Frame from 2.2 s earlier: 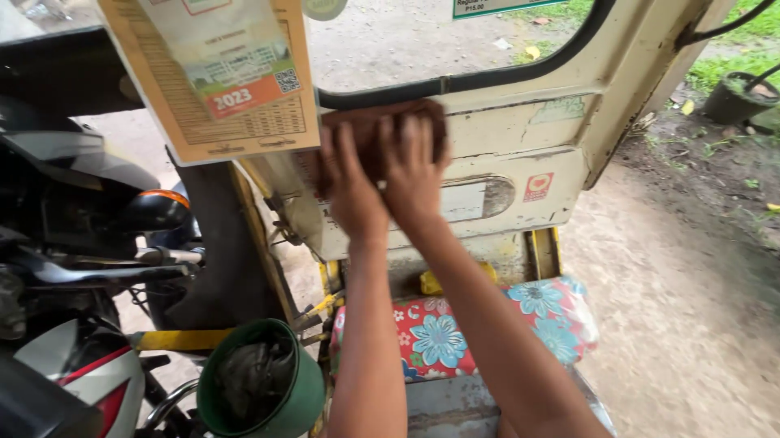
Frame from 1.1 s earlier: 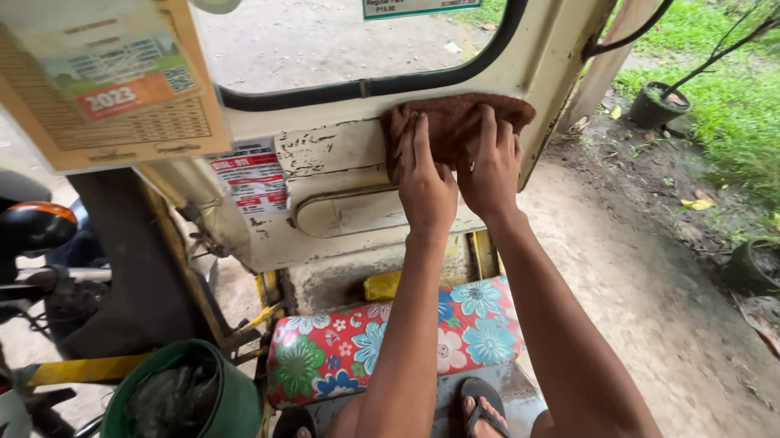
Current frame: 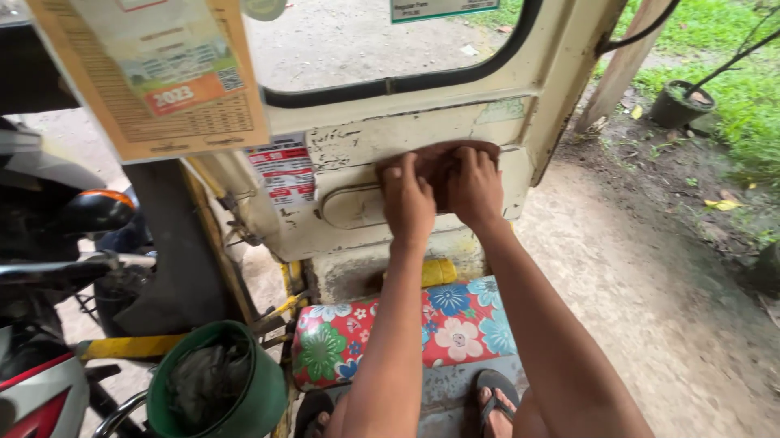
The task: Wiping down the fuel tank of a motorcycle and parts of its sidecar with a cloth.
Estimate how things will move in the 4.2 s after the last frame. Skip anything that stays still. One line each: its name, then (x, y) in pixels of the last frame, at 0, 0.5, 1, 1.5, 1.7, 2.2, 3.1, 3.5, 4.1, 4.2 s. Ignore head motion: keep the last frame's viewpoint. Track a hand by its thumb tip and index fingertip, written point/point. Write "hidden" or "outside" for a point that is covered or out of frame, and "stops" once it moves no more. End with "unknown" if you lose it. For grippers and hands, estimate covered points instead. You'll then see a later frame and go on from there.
brown cloth: (439, 170) (464, 173) (370, 201) (352, 221) (367, 217) (416, 219) (425, 214) (435, 206) (362, 212) (384, 209)
left hand: (419, 178)/(408, 153) (447, 178)/(442, 156) (343, 192)/(338, 184) (324, 208)/(316, 199) (348, 207)/(341, 196) (391, 205)/(385, 196) (401, 208)/(394, 198) (408, 195)/(403, 188) (334, 203)/(326, 198) (356, 197)/(349, 192)
right hand: (453, 173)/(455, 156) (480, 173)/(492, 145) (390, 192)/(390, 181) (372, 210)/(388, 201) (387, 214)/(400, 212) (438, 204)/(457, 188) (450, 202)/(453, 193) (458, 188)/(465, 175) (380, 198)/(392, 179) (406, 193)/(414, 186)

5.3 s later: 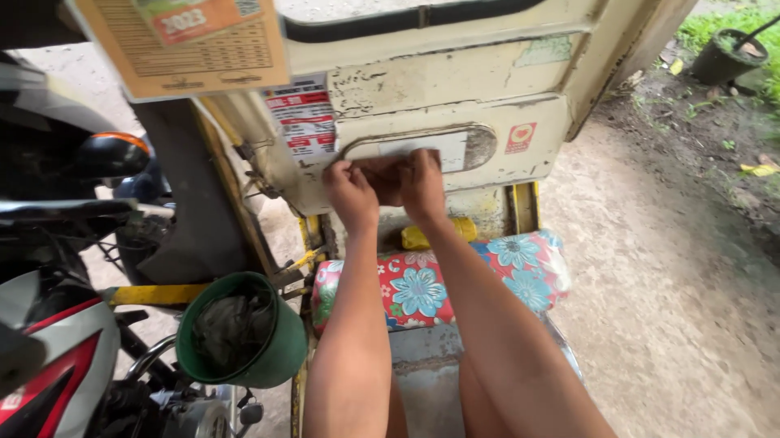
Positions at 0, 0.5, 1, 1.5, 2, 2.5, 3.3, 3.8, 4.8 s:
brown cloth: (385, 179) (474, 169) (366, 171) (463, 160) (454, 152) (382, 168) (426, 173) (382, 187) (362, 171)
left hand: (356, 169)/(348, 165) (457, 156)/(455, 150) (338, 162)/(331, 158) (441, 145)/(438, 140) (425, 144)/(421, 138) (349, 156)/(343, 147) (397, 156)/(391, 151) (354, 171)/(348, 164) (331, 160)/(323, 153)
right hand: (404, 168)/(411, 159) (491, 151)/(498, 143) (389, 157)/(398, 143) (479, 143)/(485, 135) (476, 136)/(488, 127) (403, 153)/(413, 132) (449, 157)/(457, 149) (398, 176)/(406, 168) (385, 154)/(392, 139)

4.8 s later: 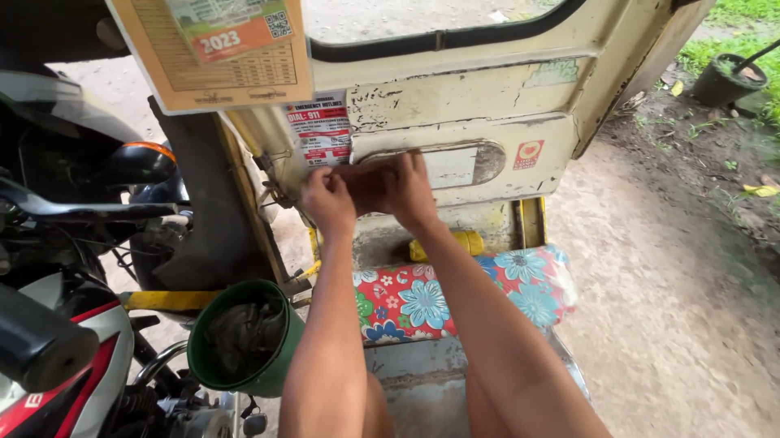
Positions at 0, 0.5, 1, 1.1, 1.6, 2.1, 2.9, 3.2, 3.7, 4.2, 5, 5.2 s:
brown cloth: (367, 189) (477, 181) (418, 186) (386, 199) (446, 195) (499, 204) (491, 306) (491, 300) (424, 295) (418, 306) (432, 306) (396, 304)
left hand: (336, 177)/(327, 170) (457, 167)/(455, 160) (389, 176)/(383, 169) (356, 187)/(350, 181) (416, 180)/(412, 174) (473, 197)/(470, 189) (459, 287)/(463, 282) (463, 265)/(465, 261) (411, 293)/(405, 274) (408, 298)/(409, 285) (422, 297)/(431, 287) (384, 309)/(392, 285)
right hand: (391, 171)/(398, 157) (497, 166)/(503, 162) (440, 173)/(447, 169) (406, 185)/(413, 179) (473, 184)/(479, 180) (529, 192)/(537, 184) (512, 288)/(516, 278) (508, 272)/(515, 260) (428, 285)/(428, 273) (417, 301)/(408, 281) (447, 336)/(426, 286) (405, 318)/(395, 279)

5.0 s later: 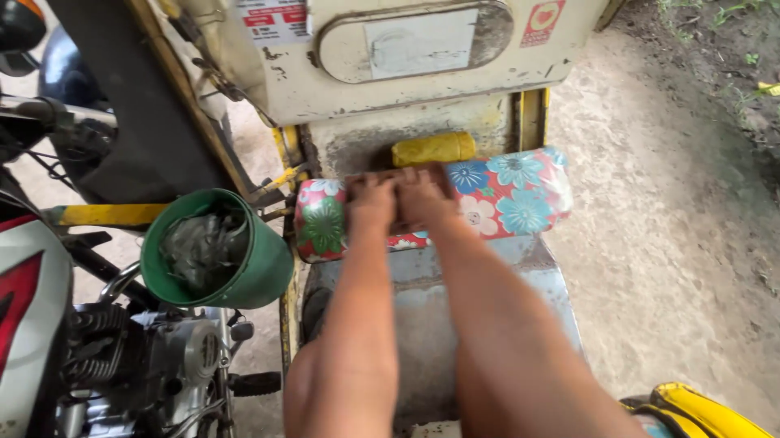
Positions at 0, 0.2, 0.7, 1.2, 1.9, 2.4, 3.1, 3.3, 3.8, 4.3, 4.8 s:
brown cloth: (399, 198) (364, 197) (503, 182) (450, 194) (470, 192) (500, 185) (408, 192) (484, 185) (481, 190) (415, 209) (415, 209)
left hand: (388, 190)/(398, 180) (351, 203)/(358, 179) (489, 181)/(494, 163) (439, 200)/(447, 176) (459, 198)/(462, 173) (488, 200)/(492, 171) (403, 210)/(401, 179) (475, 203)/(475, 166) (474, 206)/(474, 169) (403, 166)/(392, 176) (368, 148)/(368, 180)
right hand: (412, 226)/(393, 178) (372, 212)/(362, 173) (497, 204)/(500, 164) (446, 215)/(450, 174) (467, 198)/(460, 173) (512, 205)/(494, 173) (409, 199)/(413, 179) (483, 205)/(478, 169) (476, 186)/(481, 171) (428, 158)/(438, 155) (465, 140)/(457, 135)

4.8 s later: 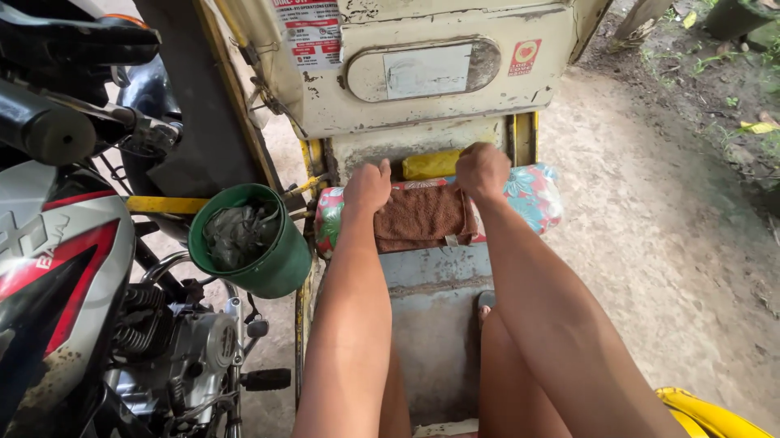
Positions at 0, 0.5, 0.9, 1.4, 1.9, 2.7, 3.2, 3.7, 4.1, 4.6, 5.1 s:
brown cloth: (422, 218) (422, 218) (422, 218) (422, 218) (422, 218) (435, 209) (521, 202) (387, 199) (436, 199) (512, 202) (388, 210)
left hand: (384, 162)/(383, 191) (390, 161)/(389, 156) (381, 163)/(387, 158) (376, 157)/(381, 158) (382, 153)/(384, 157) (439, 236)/(426, 196) (525, 226)/(514, 182) (394, 227)/(374, 188) (448, 212)/(427, 182) (517, 224)/(505, 187) (385, 203)/(380, 190)
right hand: (469, 157)/(462, 154) (483, 145)/(483, 126) (477, 135)/(483, 122) (476, 141)/(470, 138) (470, 145)/(462, 147) (448, 243)/(427, 207) (516, 234)/(516, 187) (397, 225)/(375, 189) (445, 213)/(438, 198) (514, 208)/(509, 192) (394, 216)/(386, 190)

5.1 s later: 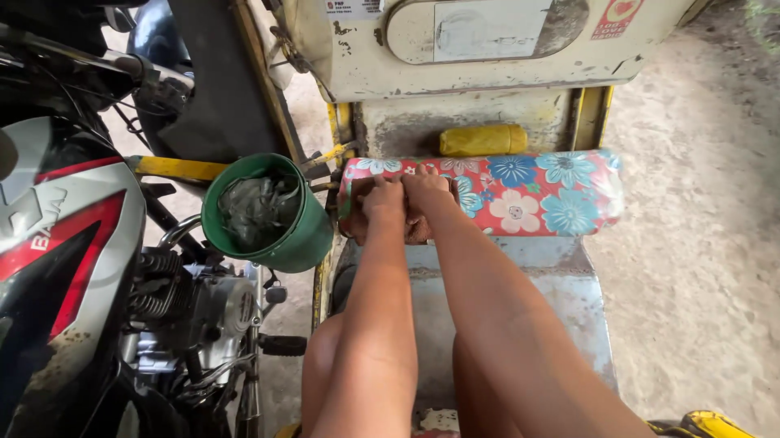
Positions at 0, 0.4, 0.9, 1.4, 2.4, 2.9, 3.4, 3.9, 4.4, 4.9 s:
brown cloth: (402, 207) (503, 211) (576, 215) (380, 206) (511, 192) (400, 200) (566, 194) (446, 195) (412, 206) (590, 212)
left hand: (400, 195)/(396, 178) (500, 191)/(498, 180) (570, 215)/(568, 193) (376, 206)/(363, 177) (507, 185)/(505, 168) (404, 199)/(389, 174) (564, 192)/(567, 169) (456, 221)/(460, 170) (428, 223)/(409, 174) (595, 201)/(591, 185)
right hand: (409, 213)/(403, 180) (518, 232)/(511, 187) (586, 225)/(581, 193) (383, 206)/(376, 181) (510, 218)/(496, 182) (400, 201)/(400, 180) (563, 220)/(557, 181) (471, 228)/(468, 174) (431, 230)/(423, 186) (597, 233)/(600, 223)

